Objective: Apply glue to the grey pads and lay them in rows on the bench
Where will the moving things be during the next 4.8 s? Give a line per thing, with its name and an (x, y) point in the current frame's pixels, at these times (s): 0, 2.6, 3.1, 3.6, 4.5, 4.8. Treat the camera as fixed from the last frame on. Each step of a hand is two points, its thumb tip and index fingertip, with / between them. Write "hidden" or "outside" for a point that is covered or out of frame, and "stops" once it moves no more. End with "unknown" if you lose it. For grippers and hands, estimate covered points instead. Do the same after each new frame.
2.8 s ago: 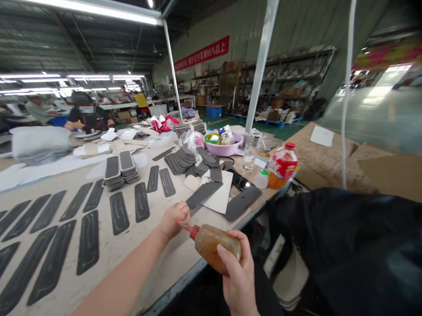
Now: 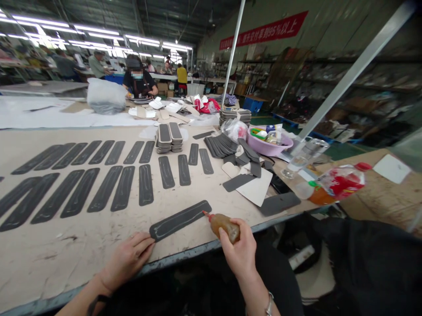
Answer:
amber glue bottle with red nozzle: (224, 227) hidden (211, 233) (249, 222) (257, 225) (221, 232)
long grey pad: (238, 182) (238, 182) (238, 182) (238, 182) (219, 195) (183, 219)

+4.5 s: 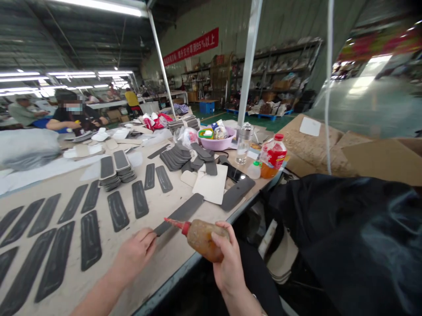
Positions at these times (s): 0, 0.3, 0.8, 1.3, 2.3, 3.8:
amber glue bottle with red nozzle: (206, 240) (174, 267) (127, 310) (168, 256) (135, 314) (174, 254)
long grey pad: (179, 215) (141, 266) (143, 264) (140, 268) (141, 266) (138, 263)
left hand: (154, 240)/(157, 238) outside/(106, 315) outside outside outside outside
right hand: (215, 235)/(220, 228) (176, 265)/(185, 249) outside/(131, 298) (171, 259)/(173, 248) outside/(142, 298) (177, 258)/(181, 245)

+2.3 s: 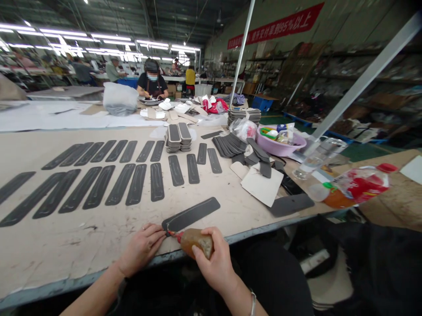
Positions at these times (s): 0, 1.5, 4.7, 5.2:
amber glue bottle with red nozzle: (196, 243) (229, 220) (293, 225) (296, 223)
long grey pad: hidden hidden (303, 158) (287, 160)
left hand: (163, 236)/(168, 234) (164, 235)/(168, 235) (241, 174)/(236, 172) (264, 171)/(264, 171)
right hand: (200, 247)/(202, 236) (231, 224)/(236, 216) (316, 228)/(303, 224) unknown

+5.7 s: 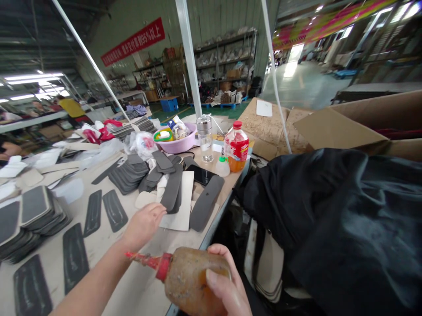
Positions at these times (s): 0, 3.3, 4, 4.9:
amber glue bottle with red nozzle: (196, 281) (151, 303) outside outside
right hand: (210, 275)/(210, 258) (159, 300)/(160, 289) outside outside

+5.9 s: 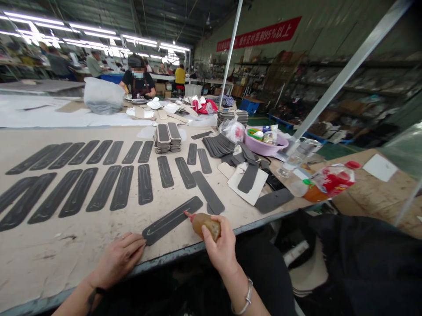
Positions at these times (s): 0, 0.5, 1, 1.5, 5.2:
amber glue bottle with red nozzle: (205, 226) (201, 231) (201, 223) (210, 226) (250, 214)
left hand: (142, 246)/(147, 244) (142, 246)/(147, 244) (141, 247)/(145, 242) (141, 246)/(146, 242) (172, 213)/(170, 209)
right hand: (207, 228)/(211, 221) (204, 231)/(207, 223) (205, 223)/(209, 215) (213, 225)/(217, 219) (266, 215)/(264, 215)

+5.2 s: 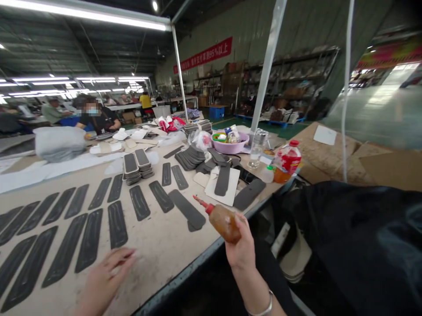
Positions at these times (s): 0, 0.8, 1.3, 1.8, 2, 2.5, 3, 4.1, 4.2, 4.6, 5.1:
amber glue bottle with red nozzle: (224, 222) (233, 221) (214, 229) (196, 233) (193, 233) (190, 236) (190, 236) (197, 242) (197, 242) (181, 256) (174, 259)
long grey pad: (187, 208) (193, 199) (178, 267) (184, 253) (184, 253) (184, 253) (184, 252) (185, 251) (180, 243) (166, 234) (166, 234)
small dark grey scrap: (193, 226) (193, 226) (193, 226) (167, 249) (165, 253) (156, 294) hidden hidden hidden hidden hidden
left hand: (150, 250)/(149, 246) (182, 220)/(185, 221) (139, 293)/(149, 290) (160, 257)/(167, 247) (156, 261)/(161, 263) (148, 307)/(155, 303) (162, 287)/(167, 285) (157, 268)/(159, 267) (150, 261)/(152, 261) (140, 267)/(144, 261) (144, 273)/(152, 270)
right hand: (236, 219)/(237, 217) (244, 217)/(243, 215) (225, 222)/(219, 219) (204, 226)/(201, 225) (203, 226)/(200, 225) (199, 229)/(200, 228) (199, 228)/(200, 227) (206, 235)/(206, 229) (207, 235)/(207, 229) (183, 255)/(189, 242) (176, 262)/(182, 247)

